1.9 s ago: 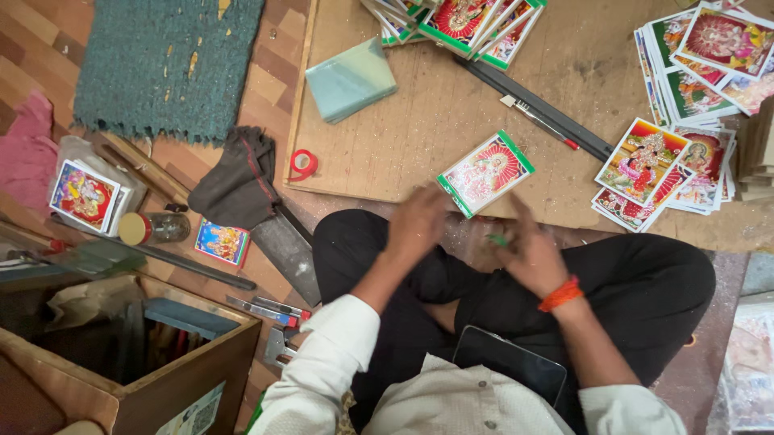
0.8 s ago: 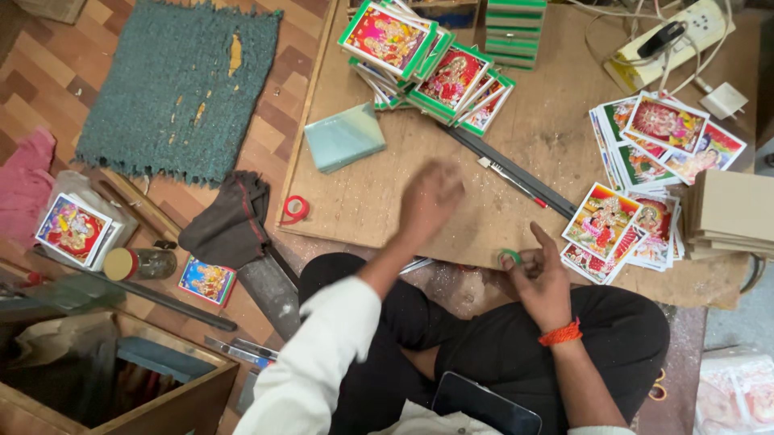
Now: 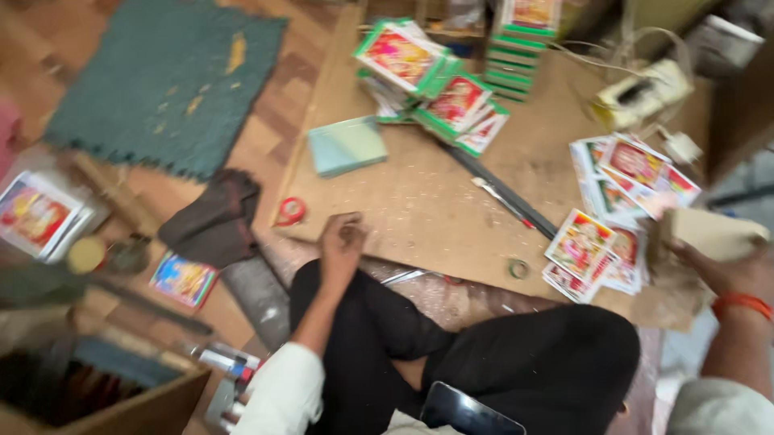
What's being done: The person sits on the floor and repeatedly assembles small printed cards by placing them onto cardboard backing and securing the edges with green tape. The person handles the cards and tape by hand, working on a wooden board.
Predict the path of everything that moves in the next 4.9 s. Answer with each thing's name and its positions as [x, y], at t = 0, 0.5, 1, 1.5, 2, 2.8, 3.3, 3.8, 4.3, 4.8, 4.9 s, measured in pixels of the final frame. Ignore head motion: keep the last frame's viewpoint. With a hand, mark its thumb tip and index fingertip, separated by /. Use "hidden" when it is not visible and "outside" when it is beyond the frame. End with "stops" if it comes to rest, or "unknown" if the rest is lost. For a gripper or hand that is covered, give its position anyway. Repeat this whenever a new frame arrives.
green tape roll: [518, 268] [518, 268] [518, 268] [518, 268] [518, 268] [518, 268] [518, 268] [518, 268] [518, 268] [510, 264] [487, 264]
cardboard backing piece: [716, 233] [609, 226] [449, 235] [449, 235] [443, 236] [451, 234] stops
orange and yellow deity picture card: [580, 244] [580, 244] [594, 243] [599, 202] [449, 236] stops
left hand: [360, 229]/[359, 216] [359, 225]/[358, 215] [389, 244]/[389, 228] [388, 243]/[387, 228] [418, 246]/[408, 223] [428, 244]/[419, 229] [429, 244]/[419, 229] [427, 242]/[419, 230] [420, 237]/[416, 227] [420, 271]/[423, 261] [441, 288]/[442, 276]
right hand: [670, 242]/[730, 243] [630, 222]/[644, 221] [534, 225]/[544, 204] [619, 215]/[620, 210] [476, 229]/[479, 216] [492, 234]/[493, 223] [489, 232]/[492, 224] [489, 231]/[492, 224] [510, 230]/[510, 223] [512, 261]/[521, 259] [496, 267]/[495, 261]

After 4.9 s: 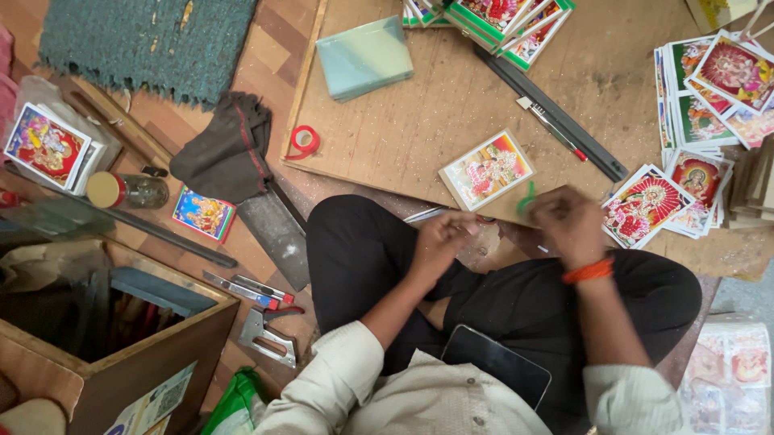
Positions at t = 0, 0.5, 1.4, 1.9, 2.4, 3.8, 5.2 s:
green tape roll: [527, 205] [478, 229] [481, 231] [479, 226] [480, 230] [480, 235] [487, 248]
left hand: [471, 231]/[473, 217] [463, 222]/[462, 220] [446, 176]/[441, 174] [458, 191]/[437, 149] [444, 173]/[435, 132] [455, 229]/[465, 218] [454, 185]/[452, 163]
right hand: [538, 209]/[538, 202] [479, 238]/[485, 227] [476, 234]/[479, 226] [473, 230]/[473, 218] [475, 234]/[475, 220] [478, 240]/[486, 194] [495, 249]/[492, 229]

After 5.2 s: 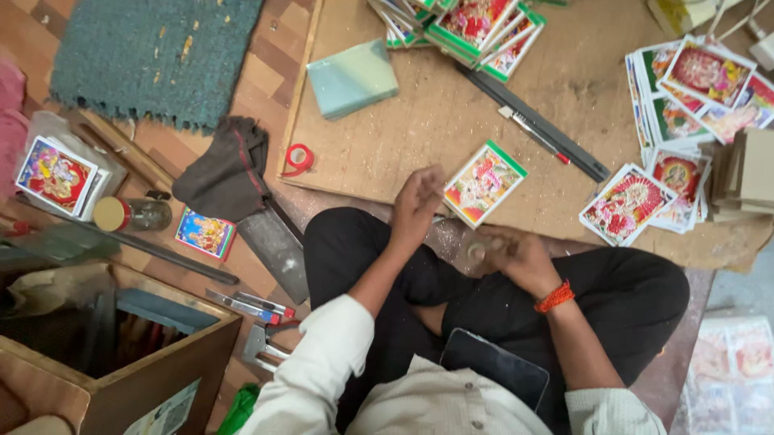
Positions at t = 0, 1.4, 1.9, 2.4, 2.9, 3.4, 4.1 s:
green tape roll: [476, 251] hidden hidden hidden hidden hidden [455, 221]
orange and yellow deity picture card: [484, 184] [484, 180] [484, 181] [486, 175] [483, 177] [480, 173] [468, 169]
left hand: [441, 193]/[438, 172] [439, 196]/[437, 196] [439, 197]/[437, 196] [469, 214]/[439, 164] [441, 185]/[441, 178] [438, 201]/[447, 186] [420, 182]/[429, 174]
right hand: [485, 252]/[481, 232] [490, 246]/[480, 231] [488, 246]/[480, 231] [482, 244]/[471, 226] [482, 246]/[471, 225] [463, 211]/[469, 202] [444, 199]/[459, 187]

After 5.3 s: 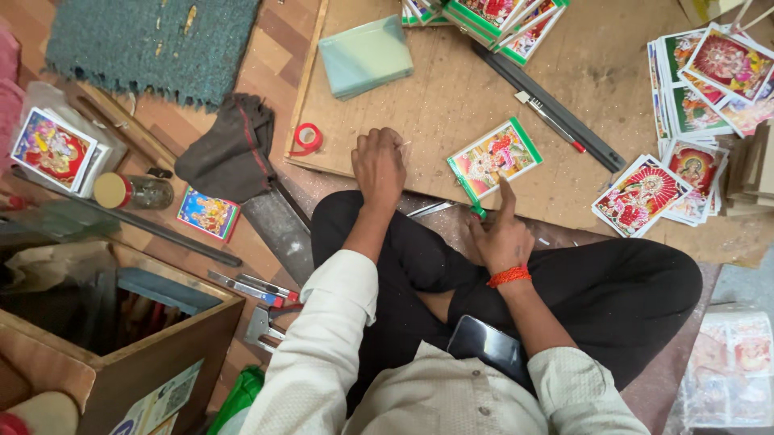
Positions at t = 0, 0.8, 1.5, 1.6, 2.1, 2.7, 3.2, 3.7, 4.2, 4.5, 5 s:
green tape roll: [480, 217] [486, 219] [531, 207] [548, 206] [552, 205] stops
orange and yellow deity picture card: [493, 161] [498, 158] [498, 160] [501, 159] [499, 159] [495, 158] [501, 164] [511, 0] outside stops
black smartphone: [489, 348] [489, 348] [489, 348] [489, 348] [489, 348] [489, 348] [489, 348] [489, 348] [463, 354] [500, 386] hidden
left hand: [396, 150]/[398, 143] [462, 210]/[470, 200] [454, 181]/[459, 157] [465, 199]/[474, 172] [470, 200]/[477, 165] [452, 161]/[457, 130] [464, 185]/[467, 174] [438, 183]/[436, 164] [449, 212]/[448, 195] [463, 282]/[454, 262] [442, 291]/[425, 281]
right hand: [472, 220]/[509, 180] [480, 223]/[494, 183] [532, 208]/[540, 195] [548, 203]/[554, 192] [527, 206]/[524, 185] [501, 221]/[498, 194] [521, 197]/[536, 184] [504, 50]/[541, 1] [464, 373]/[450, 324] [500, 428]/[472, 389] outside

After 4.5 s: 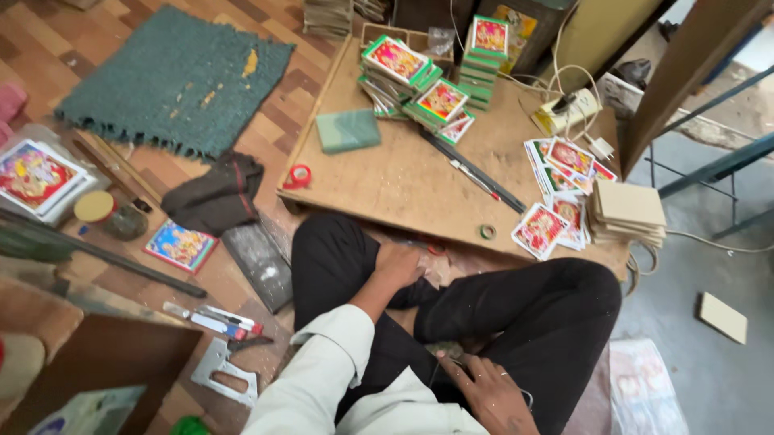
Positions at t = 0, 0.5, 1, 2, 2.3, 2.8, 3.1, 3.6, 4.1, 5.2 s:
cardboard backing piece: [629, 203] [629, 203] [629, 203] [487, 183] [438, 202] stops
red haloed deity picture card: [539, 230] [539, 230] [539, 230] [539, 230] [540, 229] [545, 222] [524, 197] [434, 205] stops
black smartphone: [466, 366] hidden hidden hidden hidden [488, 359] stops
left hand: [429, 270]/[420, 258] [411, 284]/[396, 280] [406, 263]/[398, 254] [415, 212]/[413, 206] [422, 229]/[416, 205] [423, 232]/[416, 207] [427, 226]/[412, 197] [413, 205]/[402, 194] stops
right hand: [471, 391]/[444, 354] [467, 431]/[471, 428] [548, 203]/[548, 176] [519, 185]/[523, 166] [496, 201]/[496, 184] [562, 209]/[563, 203] [552, 185]/[555, 182] [454, 191]/[459, 183] [464, 198]/[467, 191] [460, 202]/[466, 197]

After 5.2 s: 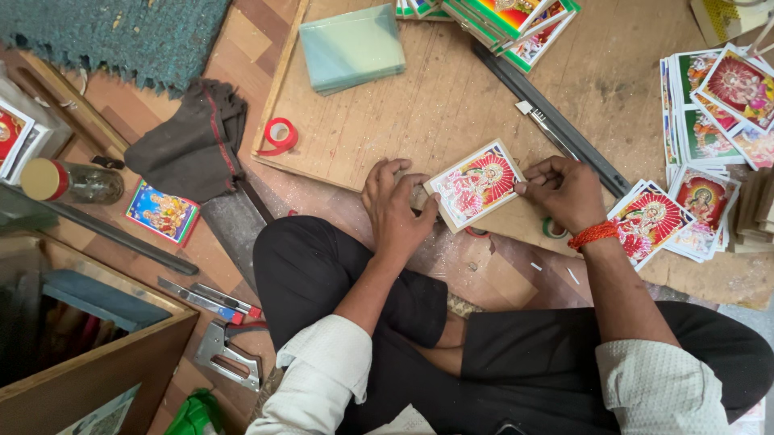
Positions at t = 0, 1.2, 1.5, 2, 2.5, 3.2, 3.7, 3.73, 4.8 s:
green tape roll: [554, 227] [552, 230] [528, 234] [473, 245] [474, 263] [473, 257] stops
left hand: [435, 198]/[424, 181] [427, 216]/[423, 200] [458, 264]/[461, 248] [457, 254]/[458, 247] [426, 190]/[421, 188] [426, 190]/[423, 188] [431, 188]/[425, 163] [435, 194]/[425, 162] [392, 162]/[398, 157]
right hand: [518, 189]/[529, 177] [552, 231]/[565, 222] [535, 236]/[546, 231] [480, 259]/[487, 245] [466, 267]/[471, 260] [468, 260]/[464, 237] [467, 261]/[461, 238] [467, 261]/[461, 237] [472, 263]/[490, 214]

